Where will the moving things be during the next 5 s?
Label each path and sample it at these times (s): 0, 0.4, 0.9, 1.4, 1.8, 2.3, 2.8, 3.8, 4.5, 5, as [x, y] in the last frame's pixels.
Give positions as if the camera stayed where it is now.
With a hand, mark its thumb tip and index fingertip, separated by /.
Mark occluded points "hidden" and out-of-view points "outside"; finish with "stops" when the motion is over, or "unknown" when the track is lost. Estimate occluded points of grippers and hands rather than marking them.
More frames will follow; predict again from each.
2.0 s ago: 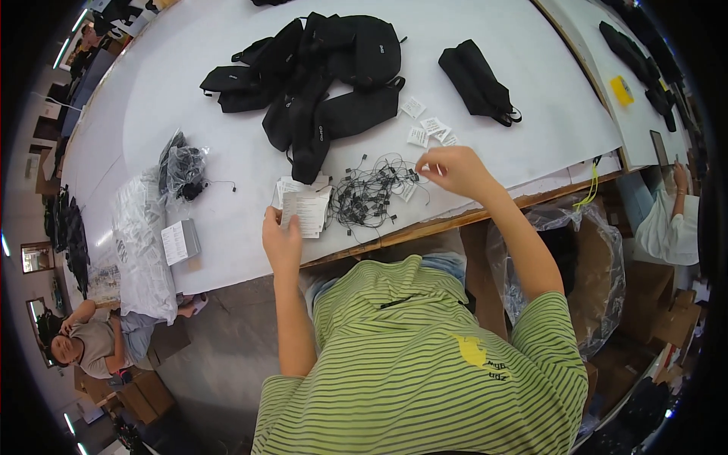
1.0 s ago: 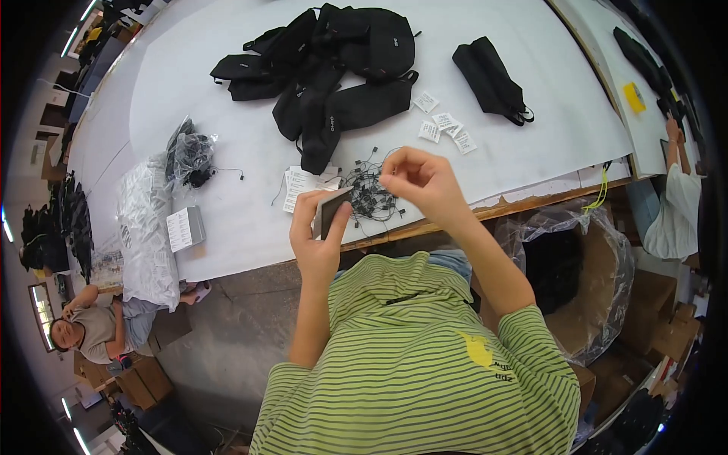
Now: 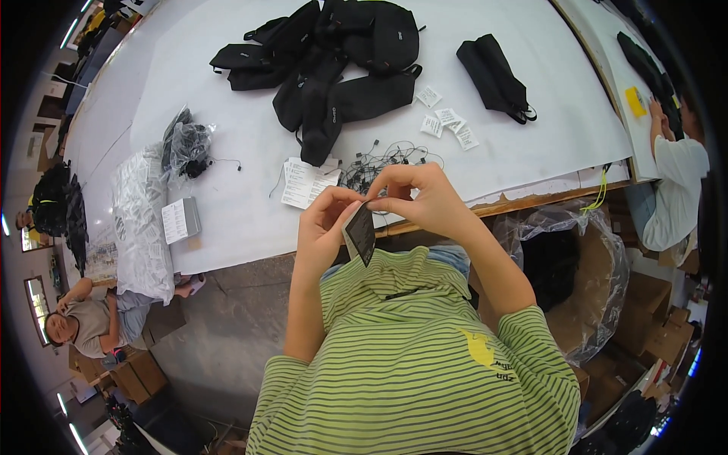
black zippered pouch: [320, 126] [320, 126] [320, 126] [320, 126] [318, 123] [350, 171] [342, 162] [345, 171] stops
gray and white hang tag cards: [361, 233] [382, 219] [405, 176] [409, 186] [404, 192] [420, 203] [423, 203] [398, 194] [396, 195] [407, 194]
black tag string: [367, 201] [357, 196] [420, 169] [423, 179] [418, 184] [433, 194] [435, 201] [390, 197] [407, 202] [402, 214]
left hand: [356, 203]/[362, 202] [352, 197]/[352, 194] [357, 227]/[379, 212] [356, 181]/[357, 169] [323, 151]/[302, 133] [312, 139]/[303, 128] [388, 201]/[395, 189] [360, 208]/[360, 202] [401, 212]/[396, 209] [404, 219]/[390, 213]
right hand: [373, 207]/[376, 198] [366, 200]/[368, 202] [420, 170]/[420, 170] [425, 181]/[424, 184] [421, 186]/[422, 188] [434, 195]/[436, 197] [436, 202]/[436, 201] [420, 195]/[423, 191] [411, 191]/[415, 201] [406, 211]/[416, 217]

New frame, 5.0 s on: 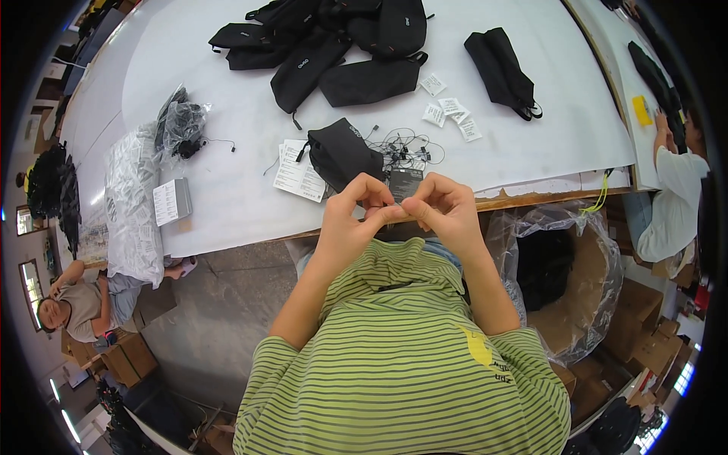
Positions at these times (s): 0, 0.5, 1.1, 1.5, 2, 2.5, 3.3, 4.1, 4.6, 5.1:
black zippered pouch: [344, 154] [345, 156] [353, 163] [377, 181] [369, 188] [356, 206] [354, 214] [351, 237] [365, 264] [388, 266]
gray and white hang tag cards: [405, 184] [409, 208] [414, 235] hidden hidden hidden hidden [465, 201] [486, 159] [443, 167]
black tag string: [399, 205] hidden hidden hidden hidden hidden hidden [428, 193] [446, 199] [453, 214]
left hand: [401, 210]/[386, 203] [392, 219]/[391, 210] [326, 185]/[338, 156] [342, 193]/[367, 178] [360, 221]/[367, 202] [342, 228]/[351, 216] [345, 229]/[352, 226] [324, 251]/[318, 243] [348, 280]/[347, 276] [375, 285]/[367, 274]
right hand: [403, 201]/[414, 209] [366, 175]/[371, 140] [375, 163]/[384, 142] [392, 157]/[392, 150] [398, 173]/[396, 163] [389, 210]/[384, 202] [382, 230]/[377, 218] [456, 198]/[451, 186] [489, 158]/[487, 166] [456, 157]/[453, 177]

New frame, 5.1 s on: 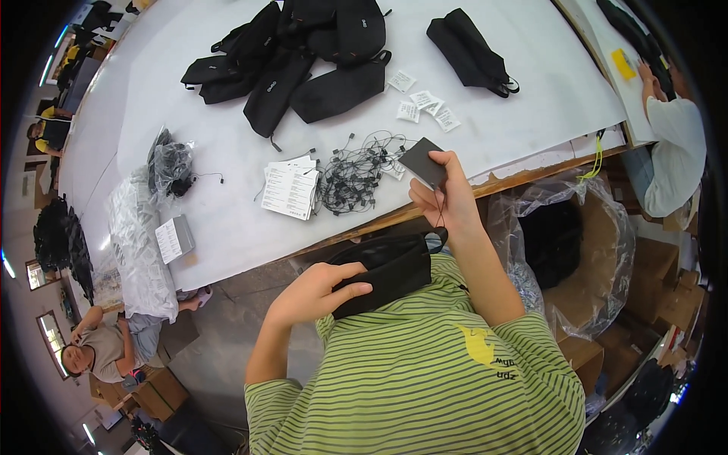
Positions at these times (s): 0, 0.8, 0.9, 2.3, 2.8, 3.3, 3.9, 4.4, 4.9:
black zippered pouch: [381, 271] [385, 270] [385, 270] [382, 250] [386, 237] [392, 239] [311, 211] [346, 210] [365, 222]
small white desiccant packet: [408, 111] [408, 111] [408, 111] [411, 111] [408, 114] [392, 218] hidden hidden hidden
left hand: [371, 291]/[364, 281] [378, 289]/[370, 276] [378, 289]/[370, 276] [406, 115]/[406, 101] [406, 125]/[409, 108] [381, 206]/[382, 196] [319, 220]/[315, 196] [350, 220]/[341, 194] [371, 220]/[368, 200]
right hand: [432, 151]/[432, 171] [421, 152]/[415, 172] [423, 148]/[416, 167] [417, 287]/[424, 272] [420, 269]/[424, 260] [424, 264]/[423, 256] [371, 246]/[371, 232] [398, 199]/[384, 203] [397, 163]/[404, 153]

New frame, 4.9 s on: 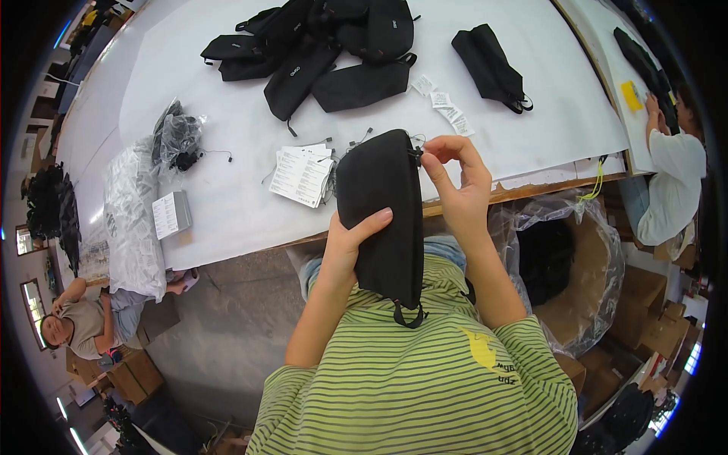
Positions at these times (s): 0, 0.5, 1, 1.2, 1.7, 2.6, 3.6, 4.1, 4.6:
black zippered pouch: [382, 213] [357, 203] [339, 199] [343, 198] [360, 188] [543, 33] [510, 52] [515, 60] [515, 60]
gray and white hang tag cards: hidden hidden hidden hidden hidden [302, 174] [302, 174] [278, 181] [280, 197]
black tag string: hidden hidden hidden hidden hidden hidden hidden [427, 155] [472, 146]
left hand: [390, 211]/[385, 192] [353, 191]/[361, 180] [327, 183]/[342, 178] [331, 184]/[346, 177] [328, 194]/[343, 181] [293, 190]/[295, 178] [284, 182]/[267, 166] [270, 193]/[261, 194] [271, 203]/[269, 187]
right hand: [421, 158]/[429, 150] [401, 215]/[408, 206] [391, 276]/[391, 265] [395, 275]/[396, 263] [400, 223]/[369, 200] [551, 60]/[554, 50] [494, 82]/[501, 70] [432, 167]/[435, 162] [493, 147]/[498, 144]

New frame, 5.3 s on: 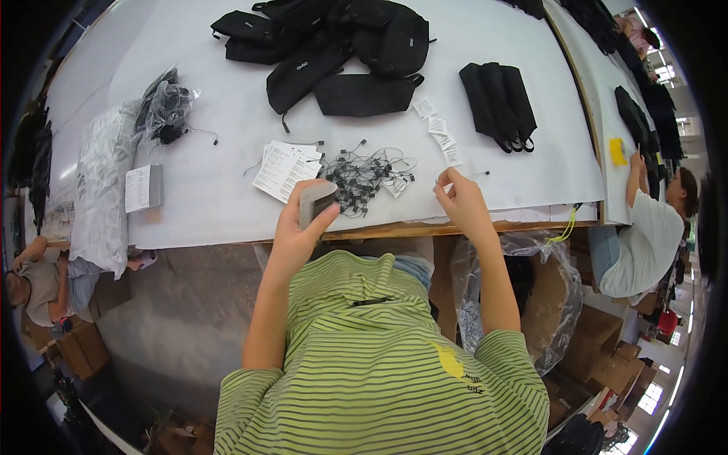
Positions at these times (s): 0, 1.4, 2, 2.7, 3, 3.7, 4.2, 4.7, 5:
black zippered pouch: [307, 16] [307, 16] [307, 16] [307, 16] [311, 15] [355, 130] [349, 135] stops
gray and white hang tag cards: [317, 204] [349, 226] [369, 260] [377, 236] [377, 228] [365, 210] [387, 198] [372, 213] [364, 220]
black tag string: [464, 176] [370, 209] [363, 231] [385, 221] [385, 230] [375, 194] [375, 199] [368, 207] [355, 206]
left hand: [337, 209]/[327, 187] [361, 221]/[361, 208] [360, 227]/[357, 228] [274, 19]/[279, 33] [285, 20]/[287, 28] [364, 199]/[369, 185] [344, 202]/[346, 200] [358, 212]/[361, 218] [348, 208]/[352, 214]
right hand: [437, 190]/[443, 189] [377, 215]/[382, 208] [369, 235]/[373, 229] [390, 235]/[392, 234] [384, 237]/[386, 235] [380, 202]/[381, 198] [406, 200]/[407, 194] [377, 210]/[381, 204] [363, 203]/[366, 187]

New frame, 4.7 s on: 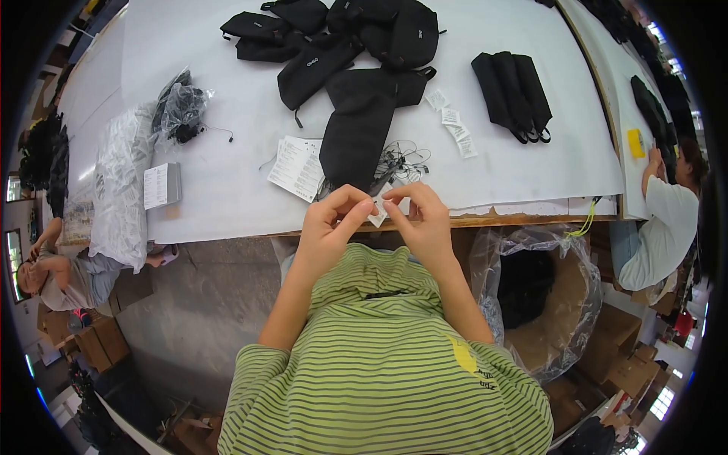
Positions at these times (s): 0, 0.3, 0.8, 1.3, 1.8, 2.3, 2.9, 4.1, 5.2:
black zippered pouch: [357, 129] [357, 129] [357, 129] [357, 129] [357, 129] [357, 129] [363, 157] [351, 202] [335, 239]
gray and white hang tag cards: [383, 206] [374, 213] [378, 225] [382, 215] [382, 216] [386, 224] [410, 236] hidden [454, 251]
left hand: [368, 205]/[371, 211] [358, 201]/[362, 207] [354, 198]/[359, 204] [362, 200]/[365, 206] [373, 204]/[372, 210] [371, 208]/[366, 208] [390, 229]/[388, 220] [337, 220]/[348, 204] [317, 243]/[308, 232]
right hand: [388, 203]/[392, 197] [373, 196]/[376, 180] [374, 218]/[375, 208] [376, 198]/[377, 199] [387, 199]/[381, 198] [382, 204]/[378, 202] [373, 166]/[381, 161] [387, 212]/[377, 195] [429, 240]/[432, 239]

